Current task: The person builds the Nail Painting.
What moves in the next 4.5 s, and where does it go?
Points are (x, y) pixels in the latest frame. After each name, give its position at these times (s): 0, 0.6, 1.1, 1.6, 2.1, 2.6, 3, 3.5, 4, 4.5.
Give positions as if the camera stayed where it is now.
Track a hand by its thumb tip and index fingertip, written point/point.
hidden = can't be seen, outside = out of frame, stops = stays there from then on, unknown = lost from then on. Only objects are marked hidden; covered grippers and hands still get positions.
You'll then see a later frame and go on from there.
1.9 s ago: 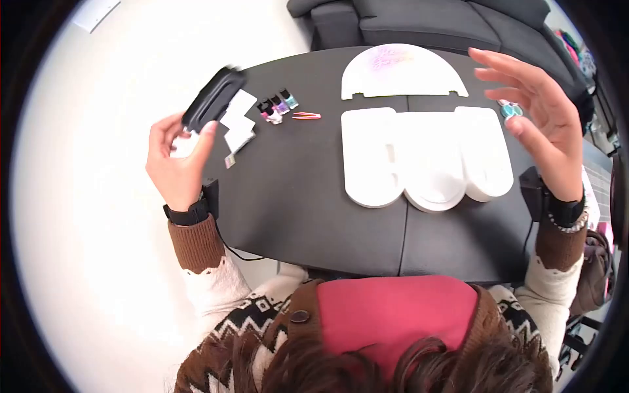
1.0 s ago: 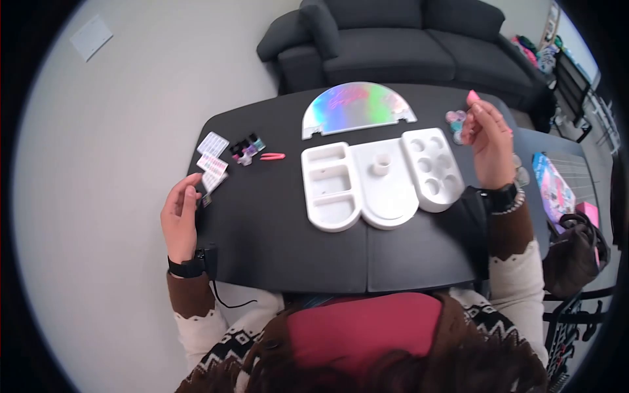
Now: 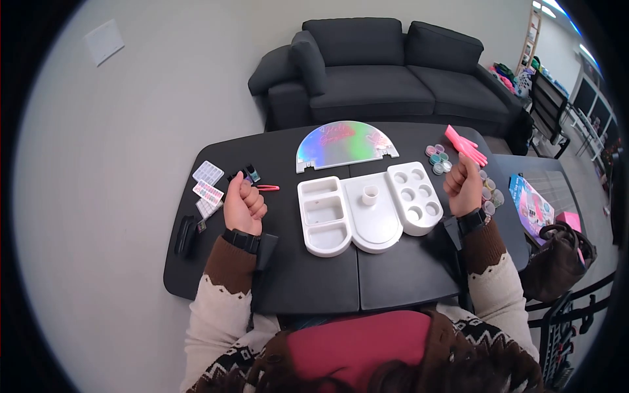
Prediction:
semicircular holographic panel: (345, 144) (345, 144) (377, 173) (372, 161) (388, 172) (383, 175) (384, 176) (373, 173) (372, 166) (363, 159)
white nail studio base with compartments: (371, 210) (371, 210) (371, 210) (371, 210) (371, 210) (371, 210) (371, 210) (371, 210) (385, 217) (382, 206)
pink glitter jar: (430, 150) (430, 150) (430, 150) (430, 150) (430, 150) (430, 150) (430, 150) (430, 150) (435, 156) (400, 168)
left hand: (238, 169)/(237, 196) (242, 179)/(240, 207) (334, 175)/(334, 176) (328, 174)/(332, 173) (336, 190)/(337, 182) (335, 197)/(337, 189) (333, 191)/(336, 185) (326, 196)/(328, 190) (330, 182)/(332, 174) (329, 179)/(330, 172)
right hand: (461, 150)/(467, 174) (467, 155)/(472, 178) (430, 153)/(425, 164) (414, 157)/(413, 160) (435, 178)/(432, 171) (428, 181)/(424, 175) (429, 176)/(429, 175) (450, 165)/(451, 157) (436, 153)/(436, 146) (401, 170)/(396, 164)

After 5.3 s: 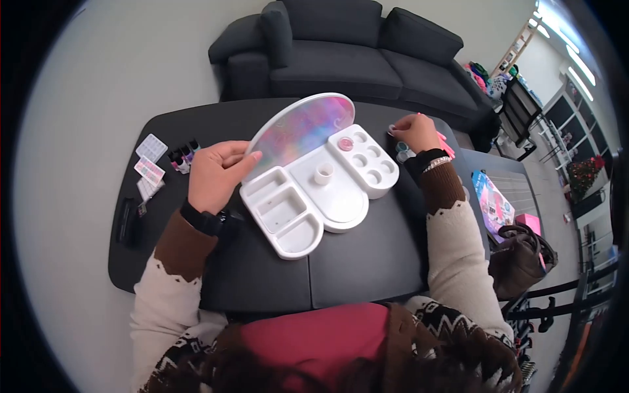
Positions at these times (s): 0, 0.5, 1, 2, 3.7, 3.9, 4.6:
white nail studio base with compartments: (323, 190) (322, 187) (320, 185) (320, 181) (318, 177) stops
purple glitter jar: (393, 129) (354, 131) (348, 119) stops
turquoise glitter jar: hidden hidden (397, 142) (353, 149) stops
green glitter jar: hidden hidden hidden (406, 138) (367, 136) stops
silver glitter jar: (402, 156) (402, 156) (402, 156) (402, 156) (371, 156) (366, 157) (356, 163)
white glitter jar: (411, 154) (411, 154) (411, 154) (411, 154) hidden hidden (391, 150)
left hand: (256, 153)/(258, 145) (255, 151)/(257, 143) (252, 147)/(255, 139) (250, 144)/(252, 136) (248, 140)/(251, 134) stops
right hand: (395, 129)/(399, 125) (362, 135)/(364, 125) (399, 140)/(399, 130) (405, 136)/(409, 130) (379, 161)/(373, 151) (376, 162)/(371, 152) (399, 150)/(398, 141)

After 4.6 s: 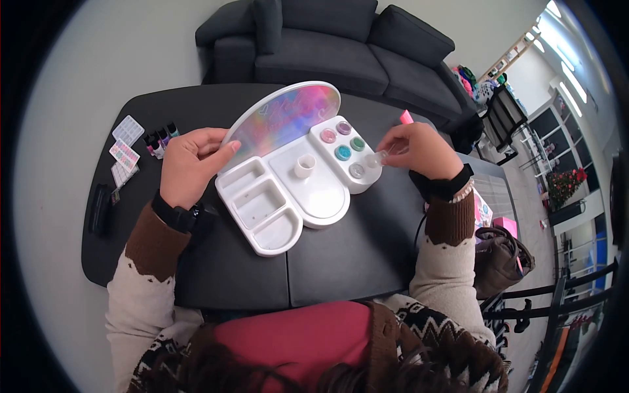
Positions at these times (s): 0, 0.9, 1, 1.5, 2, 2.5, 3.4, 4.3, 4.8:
semicircular holographic panel: (282, 118) (286, 116) (285, 116) (292, 111) (310, 101) stops
white nail studio base with compartments: (305, 182) (303, 185) (304, 184) (296, 167) stops
white glitter jar: (378, 158) (373, 163) (373, 161) (375, 162) (360, 184) (366, 192) stops
light pink nail polish bottle: (149, 145) (149, 145) (149, 145) (149, 145) (149, 145) (149, 137) (224, 165) stops
left hand: (234, 144)/(237, 135) (234, 141)/(236, 131) (235, 141)/(236, 131) (223, 130)/(221, 106) (141, 120)/(138, 113) (145, 124)/(142, 120) (217, 155)/(222, 142) (154, 119)/(155, 116) (148, 121)/(147, 119)
right hand: (387, 159)/(386, 150) (378, 167)/(372, 155) (379, 166)/(372, 154) (378, 164)/(377, 155) (363, 182)/(367, 173) (408, 113)/(395, 126) (401, 127)/(390, 119) (400, 131)/(388, 125) (396, 132)/(386, 127)

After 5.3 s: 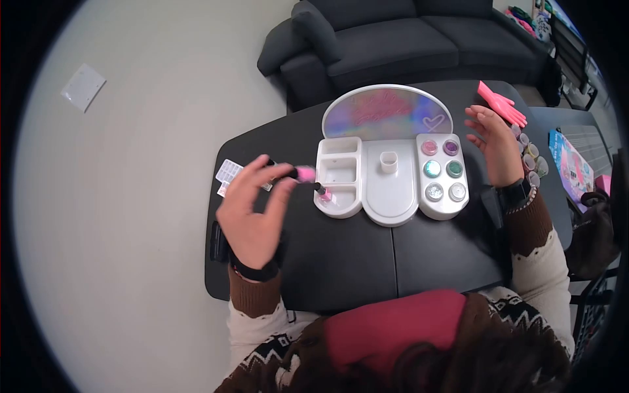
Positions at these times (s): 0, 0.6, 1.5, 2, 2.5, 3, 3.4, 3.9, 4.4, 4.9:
bright pink nail polish bottle: (302, 174) (332, 191) stops
purple nail polish bottle: hidden hidden (331, 180) (342, 188) stops
teal nail polish bottle: (273, 165) (273, 165) (272, 163) (271, 162) (276, 159) (312, 194) (351, 181) stops
silver nail polish bottle: (263, 182) (263, 182) (263, 182) (263, 182) (263, 182) (263, 182) (263, 182) (266, 178) (319, 197) (336, 198)
left hand: (281, 179)/(278, 164) (324, 188)/(325, 176) (323, 182)/(312, 169) (277, 159)/(264, 147) (264, 154)/(256, 142) (308, 179)/(278, 153) (269, 177)/(254, 158) (257, 177)/(254, 169) (312, 197)/(315, 188) (285, 180)/(281, 169)
right hand: (482, 114)/(470, 107) (459, 148)/(445, 142) (346, 188)/(341, 168) (350, 192)/(352, 182) (340, 190)/(334, 167) (317, 202)/(320, 184) (346, 188)/(349, 172) (350, 183)/(346, 153) (403, 147)/(407, 129) (404, 155)/(407, 135)

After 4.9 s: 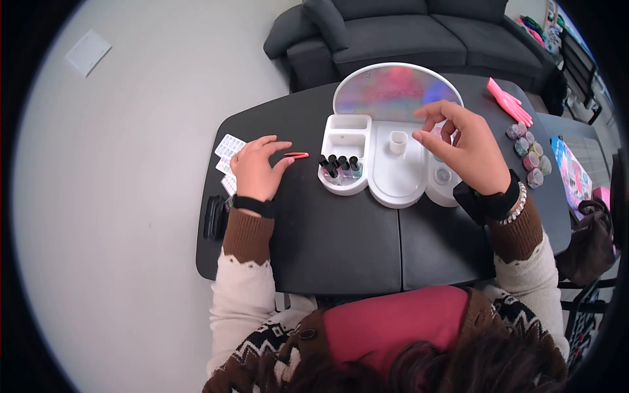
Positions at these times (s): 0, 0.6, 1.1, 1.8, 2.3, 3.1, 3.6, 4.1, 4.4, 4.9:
pink tweezers: (296, 155) (338, 161) (360, 173) (373, 169) stops
clear jar of green decorations: (544, 165) (544, 165) (544, 165) (544, 165) (544, 165) (547, 161) (483, 157) (475, 183) (473, 180) (464, 181)
clear jar of yellow decorations: (536, 149) (536, 149) (536, 149) (536, 149) (536, 149) (536, 149) (536, 149) (537, 143) (513, 133) (468, 172)
left hand: (290, 157)/(287, 145) (320, 166)/(320, 157) (305, 140)/(295, 117) (288, 131)/(310, 133) (292, 131)/(316, 136) (402, 180)/(422, 186) (486, 150)/(481, 148) (475, 173)/(476, 166) (469, 170)/(473, 164) (464, 162)/(465, 160)
right hand: (419, 135)/(423, 117) (366, 173)/(360, 151) (372, 170)/(375, 167) (459, 118)/(479, 109) (463, 102)/(465, 103) (549, 155)/(551, 153) (497, 151)/(499, 139) (536, 137)/(542, 139) (519, 143)/(518, 127) (480, 178)/(476, 162)

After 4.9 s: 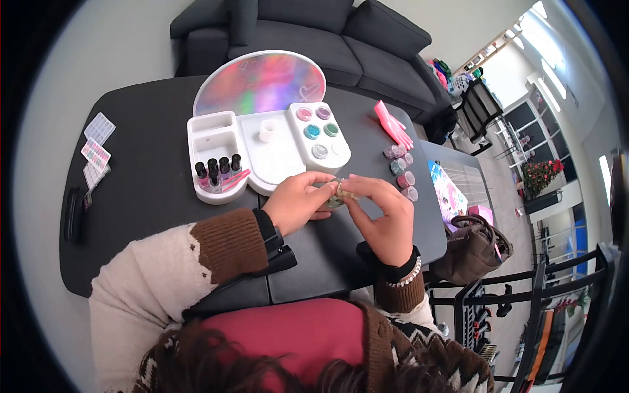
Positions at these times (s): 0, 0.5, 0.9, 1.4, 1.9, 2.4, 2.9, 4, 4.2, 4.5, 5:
clear jar of lilac decorations: (408, 158) (408, 158) (408, 158) (408, 158) (408, 158) (408, 158) (413, 157) (343, 200) (343, 197) (340, 203) (340, 202)
left hand: (334, 182)/(334, 180) (329, 181)/(330, 176) (329, 183)/(328, 175) (330, 185)/(328, 173) (331, 186)/(328, 173) (337, 188)/(330, 175) (333, 193)/(335, 177) (335, 199)/(334, 187) (336, 198)/(334, 187) (332, 199)/(332, 188) (334, 194)/(334, 185)
right hand: (350, 199)/(349, 184) (344, 198)/(353, 174) (344, 199)/(350, 173) (350, 196)/(357, 170) (350, 197)/(357, 170) (340, 206)/(350, 172) (416, 163)/(417, 146) (348, 203)/(351, 190) (346, 200)/(348, 188) (342, 210)/(343, 199) (343, 209)/(348, 197)

